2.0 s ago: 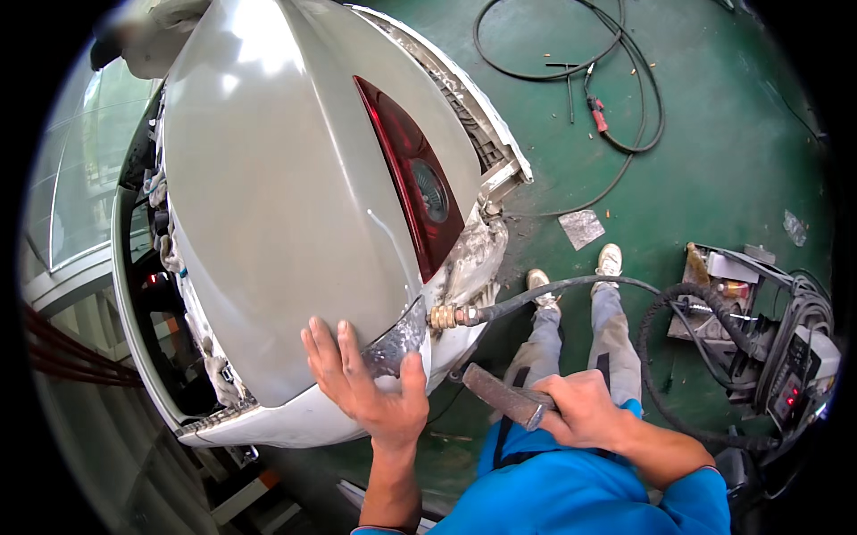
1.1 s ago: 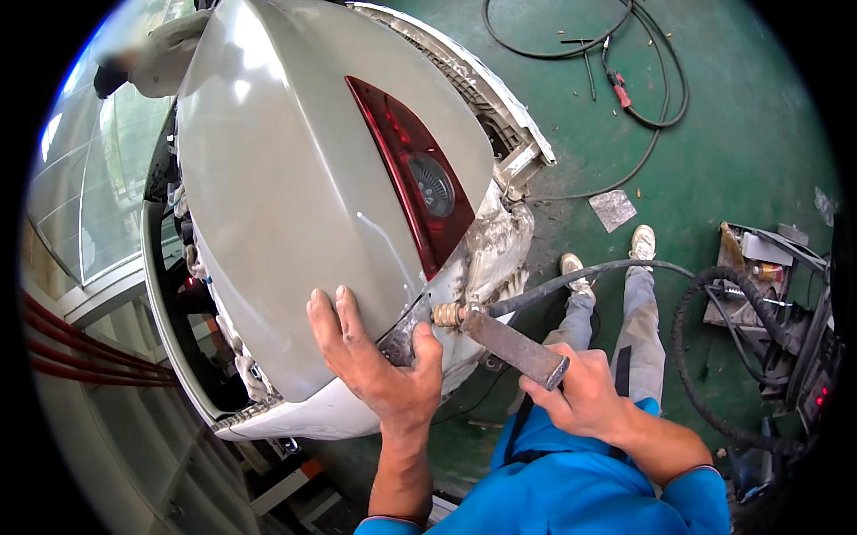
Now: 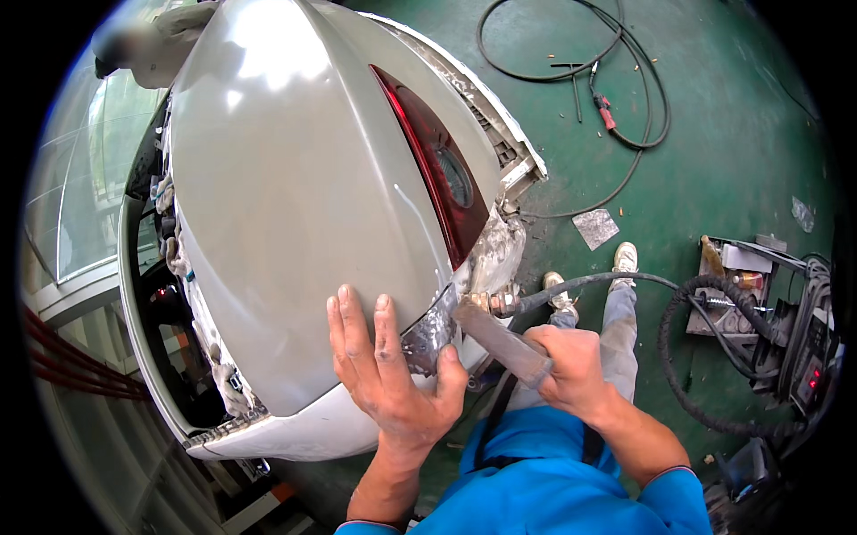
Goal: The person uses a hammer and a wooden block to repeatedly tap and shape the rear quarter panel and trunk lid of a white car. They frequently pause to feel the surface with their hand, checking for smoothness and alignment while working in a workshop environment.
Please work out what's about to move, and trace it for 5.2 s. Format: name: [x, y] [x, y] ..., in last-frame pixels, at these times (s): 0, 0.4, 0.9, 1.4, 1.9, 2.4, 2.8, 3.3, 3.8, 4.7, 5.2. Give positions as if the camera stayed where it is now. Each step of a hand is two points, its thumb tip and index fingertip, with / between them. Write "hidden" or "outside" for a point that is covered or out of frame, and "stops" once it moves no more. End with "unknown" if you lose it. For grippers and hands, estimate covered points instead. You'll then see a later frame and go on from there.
steel body hammer with dark handle: [512, 345] [547, 368] [524, 358] [514, 357] [530, 365] [550, 374] [517, 355] [514, 343] [517, 351] [544, 348] [540, 358]
left hand: [440, 350]/[381, 295] [445, 347]/[385, 294] [442, 350]/[383, 295] [440, 350]/[382, 296] [443, 348]/[381, 297] [441, 350]/[381, 298] [442, 350]/[382, 297] [445, 347]/[384, 297] [443, 351]/[388, 299] [438, 368]/[401, 306] [440, 366]/[402, 306]
right hand: [516, 368]/[528, 348] [521, 366]/[533, 353] [515, 366]/[523, 354] [509, 366]/[518, 353] [524, 362]/[527, 350] [524, 365]/[528, 352] [514, 363]/[517, 349] [507, 359]/[516, 340] [501, 360]/[511, 352] [520, 369]/[523, 354] [498, 375]/[505, 353]

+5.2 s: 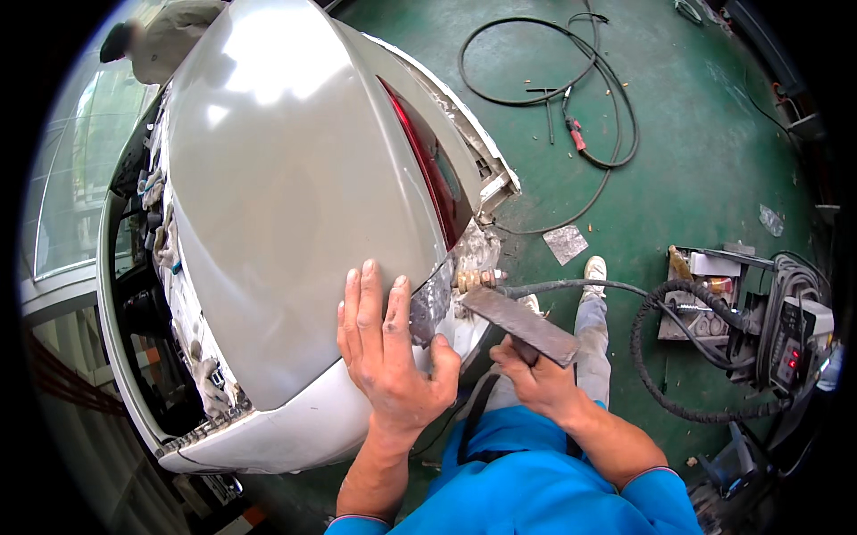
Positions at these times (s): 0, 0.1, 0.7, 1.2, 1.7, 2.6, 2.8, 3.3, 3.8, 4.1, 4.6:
steel body hammer with dark handle: [524, 340] [498, 336] [508, 340] [502, 341] [492, 335] [527, 304] [504, 310] [512, 310] [539, 305] [572, 307] [627, 325]
left hand: [432, 342]/[400, 279] [428, 343]/[399, 279] [429, 342]/[398, 283] [430, 342]/[398, 284] [429, 340]/[397, 283] [430, 338]/[401, 282] [433, 339]/[402, 282] [436, 334]/[403, 280] [432, 330]/[402, 280] [422, 337]/[390, 293] [452, 355]/[390, 306]
right hand: [484, 358]/[490, 337] [481, 355]/[486, 339] [482, 354]/[490, 344] [482, 356]/[494, 346] [478, 353]/[486, 338] [510, 335]/[522, 317] [495, 339]/[507, 319] [497, 339]/[513, 328] [509, 326]/[522, 324] [548, 328]/[557, 330] [603, 337]/[611, 340]

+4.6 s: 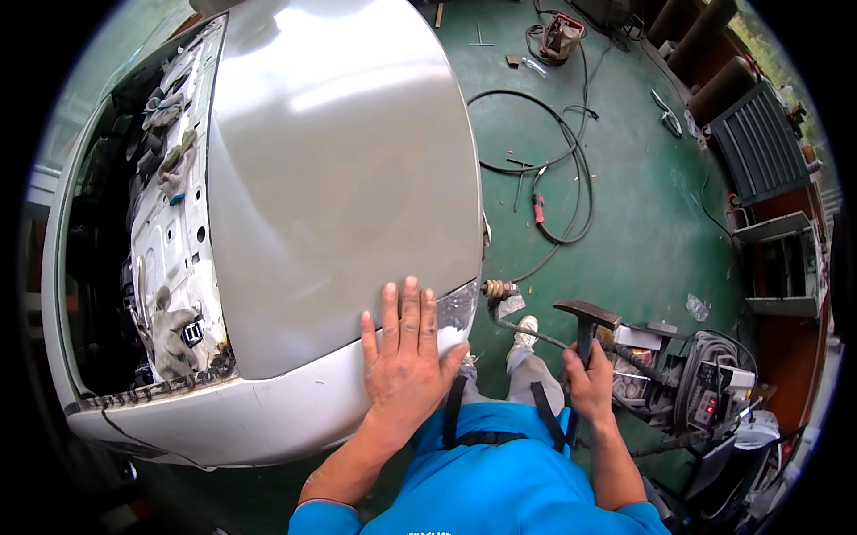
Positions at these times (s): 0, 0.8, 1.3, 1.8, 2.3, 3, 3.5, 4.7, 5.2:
steel body hammer with dark handle: [585, 345] [507, 334] [512, 351] [590, 330] [601, 294] [499, 325] [586, 304] [625, 292] [644, 333]
left hand: [460, 346]/[425, 293] [444, 345]/[416, 319] [438, 341]/[403, 316] [450, 231]/[398, 186] [449, 195]/[399, 154] [450, 194]/[407, 155] [451, 195]/[419, 148] [342, 359]/[281, 348] [366, 360]/[311, 344]
right hand: [567, 352]/[571, 357] [509, 355]/[511, 329] [521, 366]/[522, 339] [586, 347]/[596, 336] [602, 316]/[597, 301] [500, 350]/[503, 348] [577, 320]/[581, 326] [615, 297]/[618, 303] [634, 330]/[638, 338]

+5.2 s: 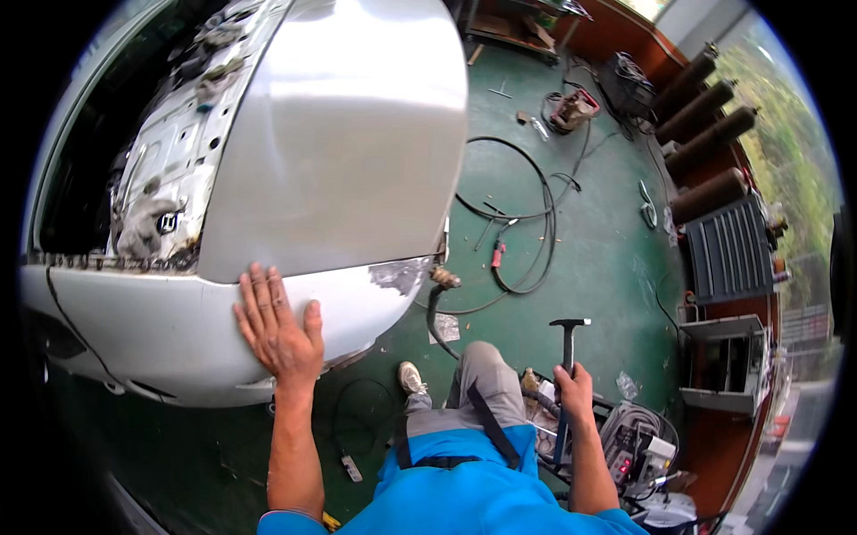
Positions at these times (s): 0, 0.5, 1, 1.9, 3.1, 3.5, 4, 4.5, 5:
steel body hammer with dark handle: [566, 372] [600, 335] [563, 257] [596, 251] [538, 141] [499, 114] [501, 105] [505, 79] [530, 168]
left hand: [310, 301]/[268, 269] [311, 296]/[269, 272] [302, 282]/[257, 291] [276, 314]/[247, 335] [257, 341]/[244, 376] [371, 235]/[347, 278] [500, 151]/[491, 166] [498, 86]/[488, 85] [525, 182]/[523, 172]
right hand: [557, 366]/[560, 375] [591, 329]/[593, 338] [563, 267]/[568, 268] [596, 260]/[603, 265] [539, 146]/[546, 145] [505, 120]/[509, 119] [510, 108]/[513, 106] [514, 62]/[500, 66] [439, 52]/[436, 57]

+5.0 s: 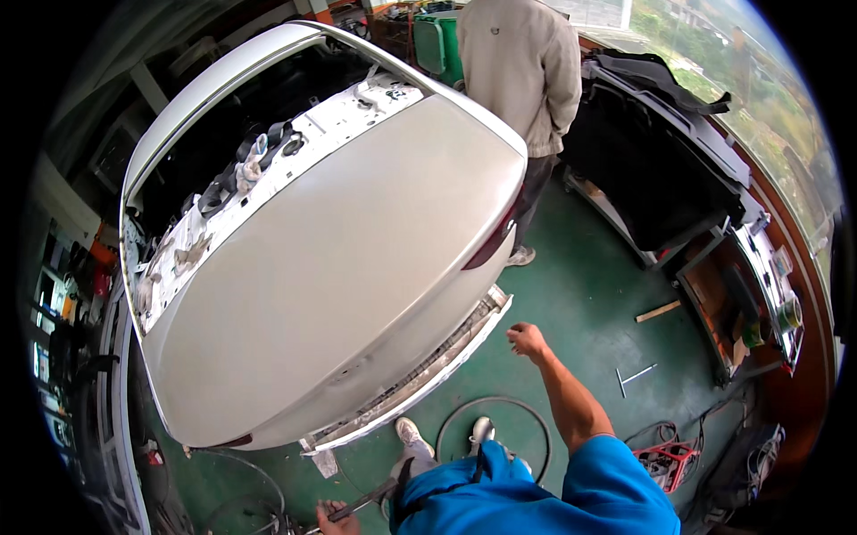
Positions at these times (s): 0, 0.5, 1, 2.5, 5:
steel body hammer with dark handle: [348, 511] [341, 491] [364, 442] [342, 479] [248, 455]
gray-beige car trunk lid: [341, 274] [341, 274] [325, 306] [282, 298] [170, 187]
left hand: [318, 507]/[325, 505] [322, 478]/[326, 480] [345, 437]/[349, 431] [321, 477]/[319, 464] [236, 445]/[245, 436]
right hand: [505, 332]/[507, 330] [501, 287]/[495, 287] [530, 272]/[531, 280] [517, 178]/[524, 169] [188, 267]/[187, 238]

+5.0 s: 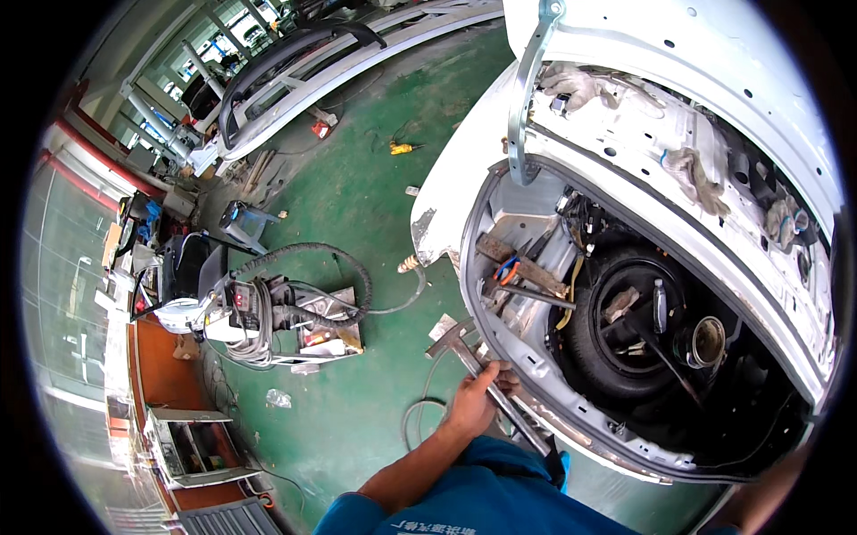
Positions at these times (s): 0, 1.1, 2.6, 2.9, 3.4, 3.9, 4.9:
steel body hammer with dark handle: [487, 385] [446, 305] [451, 301] [445, 298] [446, 298] [464, 306] [446, 301]
left hand: [492, 365]/[509, 365] [458, 202]/[466, 174] [459, 216]/[460, 179] stops
right hand: [777, 351]/[799, 317] [437, 304]/[442, 305] [442, 298]/[445, 301] [433, 296]/[439, 300] [435, 297]/[435, 306] [451, 301]/[447, 310] [430, 295]/[434, 312]

